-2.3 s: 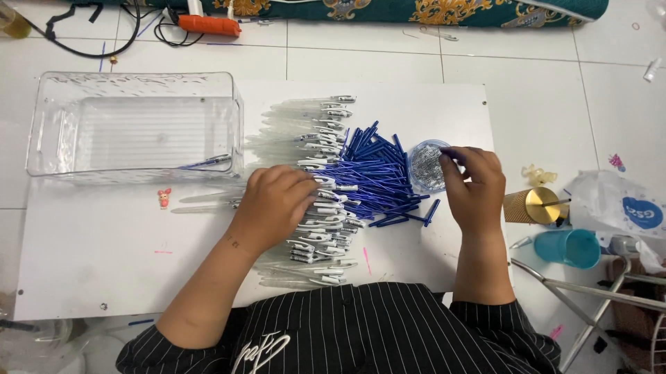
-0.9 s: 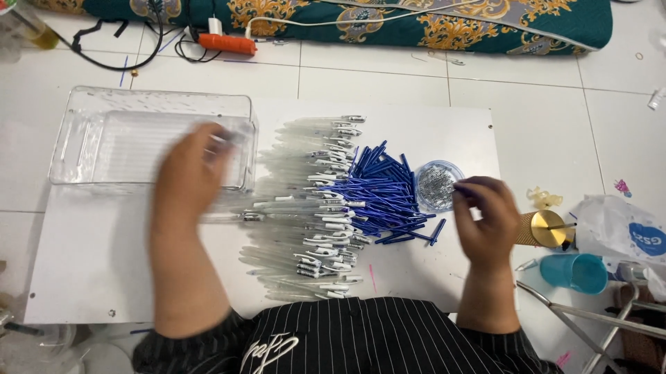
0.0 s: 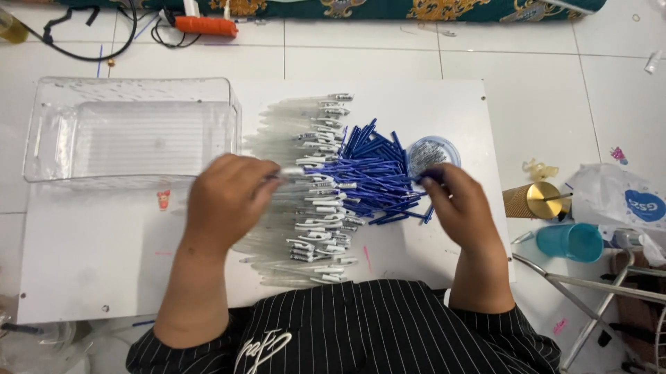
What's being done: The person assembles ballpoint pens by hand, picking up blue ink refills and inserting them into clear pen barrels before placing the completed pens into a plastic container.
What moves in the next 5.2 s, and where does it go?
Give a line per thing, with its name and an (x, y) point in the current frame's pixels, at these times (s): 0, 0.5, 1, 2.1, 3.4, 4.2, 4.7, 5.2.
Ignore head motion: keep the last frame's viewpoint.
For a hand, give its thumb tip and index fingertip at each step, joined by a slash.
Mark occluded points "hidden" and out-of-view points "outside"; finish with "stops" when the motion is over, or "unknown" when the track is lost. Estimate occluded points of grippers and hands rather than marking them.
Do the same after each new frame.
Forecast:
clear pen barrel with white clip: (279, 173) (327, 187) (298, 173) (355, 219) (207, 160) hidden hidden hidden
clear pen barrel with white clip: hidden hidden hidden hidden hidden (352, 198) (339, 192) (328, 186)
left hand: (277, 182)/(278, 171) (324, 193)/(328, 181) (304, 184)/(305, 163) (348, 218)/(346, 220) (201, 162)/(199, 157) (349, 207)/(352, 194) (332, 195)/(334, 187) (317, 189)/(323, 181)
right hand: (425, 179)/(420, 174) (365, 194)/(358, 183) (406, 182)/(404, 172) (369, 198)/(361, 226) (425, 169)/(422, 162) (392, 192)/(391, 194) (414, 177)/(404, 193) (386, 192)/(385, 177)

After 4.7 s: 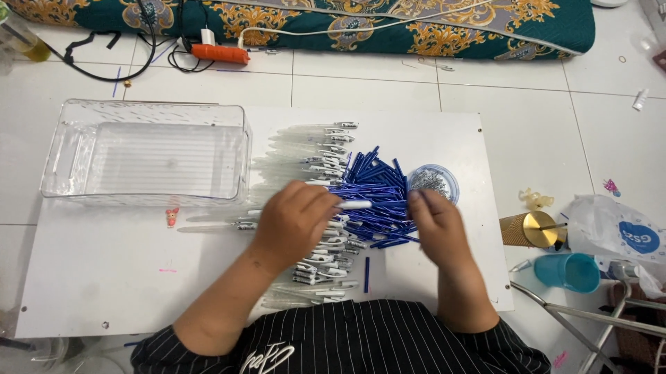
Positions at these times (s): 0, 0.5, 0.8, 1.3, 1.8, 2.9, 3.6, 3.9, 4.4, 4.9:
clear pen barrel with white clip: (341, 206) (331, 200) (367, 209) (327, 193) (311, 181) (346, 204) (347, 207) (322, 193) (323, 188) (326, 189)
left hand: (335, 208)/(337, 201) (321, 202)/(327, 195) (356, 205)/(359, 207) (317, 197)/(322, 193) (311, 193)/(315, 174) (357, 216)/(357, 204) (351, 218)/(353, 204) (323, 200)/(326, 190) (322, 203)/(324, 192) (324, 196)/(324, 186)
right hand: (413, 195)/(403, 209) (386, 208)/(385, 194) (389, 196)/(366, 198) (386, 208)/(382, 199) (395, 207)/(392, 198) (363, 223)/(366, 203) (382, 210)/(381, 201) (444, 170)/(445, 167) (439, 180)/(443, 173) (434, 183)/(440, 176)

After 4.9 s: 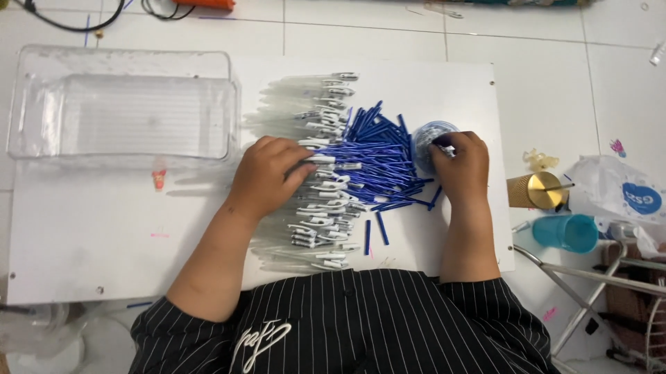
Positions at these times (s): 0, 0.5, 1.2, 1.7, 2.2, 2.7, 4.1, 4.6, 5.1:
clear pen barrel with white clip: (313, 158) (305, 155) (310, 160) (335, 181) (347, 180) (303, 145) (331, 171) (322, 157) (331, 170)
short blue pen tube: (381, 229) (381, 229) (381, 229) (381, 229) (381, 229) (381, 229) (381, 229) (383, 218) (382, 169)
left hand: (311, 166)/(311, 154) (303, 158)/(302, 150) (306, 157)/(306, 152) (339, 186)/(343, 168) (350, 186)/(353, 175) (308, 147)/(312, 137) (332, 170)/(344, 168) (318, 160)/(328, 156) (327, 176)/(336, 161)
right hand: (431, 148)/(437, 139) (433, 142)/(438, 134) (449, 136)/(449, 130) (375, 179)/(373, 175) (360, 184)/(357, 169) (376, 178)/(370, 170) (416, 146)/(407, 141) (392, 228)/(396, 219) (396, 172)/(394, 162)

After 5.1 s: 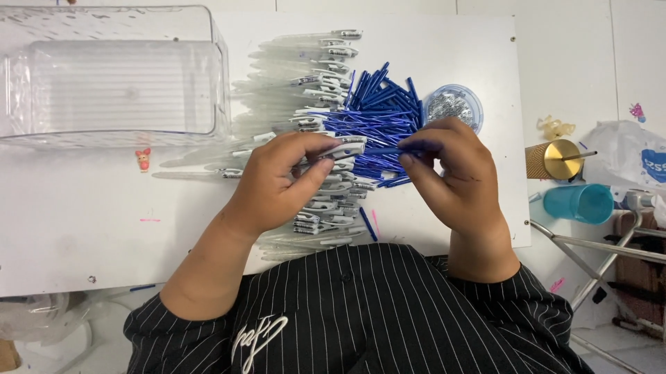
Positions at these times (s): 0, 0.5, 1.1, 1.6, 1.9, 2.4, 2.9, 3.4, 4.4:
clear pen barrel with white clip: (333, 152) (332, 150) (341, 158) (342, 143) (346, 138) (298, 118) (172, 146) (175, 127) (175, 127)
short blue pen tube: (390, 151) (400, 136) (396, 148) (386, 137) (398, 131) (320, 129) (254, 128) (196, 126) (196, 126)
left hand: (328, 159)/(338, 143) (327, 160)/(337, 143) (342, 165)/(350, 147) (342, 153)/(355, 120) (328, 150)/(335, 114) (271, 134)/(291, 103) (195, 135)/(196, 121) (271, 153)/(278, 139) (311, 127)/(319, 118)
right hand: (406, 154)/(404, 143) (400, 147)/(390, 138) (378, 157)/(378, 144) (388, 141)/(380, 130) (406, 134)/(393, 124) (382, 139)/(370, 113) (444, 126)/(443, 117) (445, 118)/(452, 98) (461, 103)/(459, 97)

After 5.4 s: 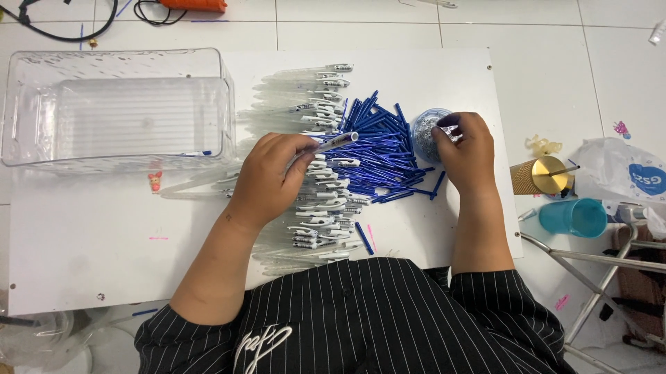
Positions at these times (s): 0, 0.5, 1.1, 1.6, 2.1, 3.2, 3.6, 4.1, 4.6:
clear pen barrel with white clip: (328, 144) (324, 142) (330, 141) (331, 141) (327, 139) (335, 149) (332, 142) (318, 130) (330, 137)
thin blue ink refill: hidden hidden hidden hidden hidden hidden (362, 158) (408, 124) (399, 123)
left hand: (309, 154)/(317, 145) (306, 152)/(314, 144) (307, 152)/(315, 144) (308, 150)/(316, 143) (306, 151)/(314, 142) (313, 154)/(324, 148) (309, 151)/(318, 143) (294, 140)/(305, 131) (302, 145)/(313, 137)
right hand: (436, 130)/(441, 121) (437, 137)/(444, 121) (447, 129)/(446, 120) (443, 134)/(438, 128) (439, 146)/(442, 133) (369, 139)/(364, 124) (369, 163)/(362, 151) (455, 120)/(447, 114) (445, 113)/(437, 109)

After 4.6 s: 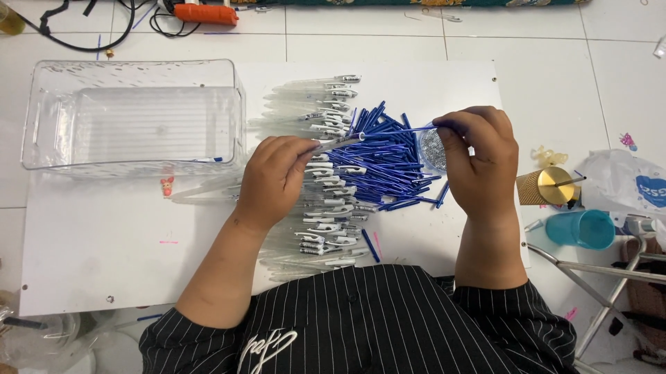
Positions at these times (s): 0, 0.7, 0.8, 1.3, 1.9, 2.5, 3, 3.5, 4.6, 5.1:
clear pen barrel with white clip: (334, 144) (320, 136) (321, 136) (323, 139) (339, 149) (340, 153) (338, 148) (343, 151) hidden (189, 154)
thin blue ink refill: (401, 131) (320, 136) (321, 136) (323, 139) (336, 149) (335, 154) (333, 149) (337, 152) hidden (186, 155)
short blue pen tube: hidden (409, 114) (408, 113) (412, 95) (382, 142) (384, 150) (404, 129) (390, 142) hidden (204, 150)
left hand: (307, 152)/(318, 143) (301, 145)/(309, 137) (301, 145)/(308, 137) (303, 147)/(312, 139) (306, 154)/(317, 146) (317, 161)/(324, 153) (310, 155)/(319, 151) (312, 160)/(321, 157) (186, 141)/(198, 124) (284, 158)/(285, 158)
right hand: (446, 122)/(438, 118) (411, 122)/(413, 115) (409, 120)/(413, 112) (414, 102)/(412, 95) (381, 140)/(380, 133) (377, 149)/(383, 140) (409, 131)/(400, 133) (400, 139)/(393, 135) (445, 127)/(443, 121) (439, 142)/(443, 130)

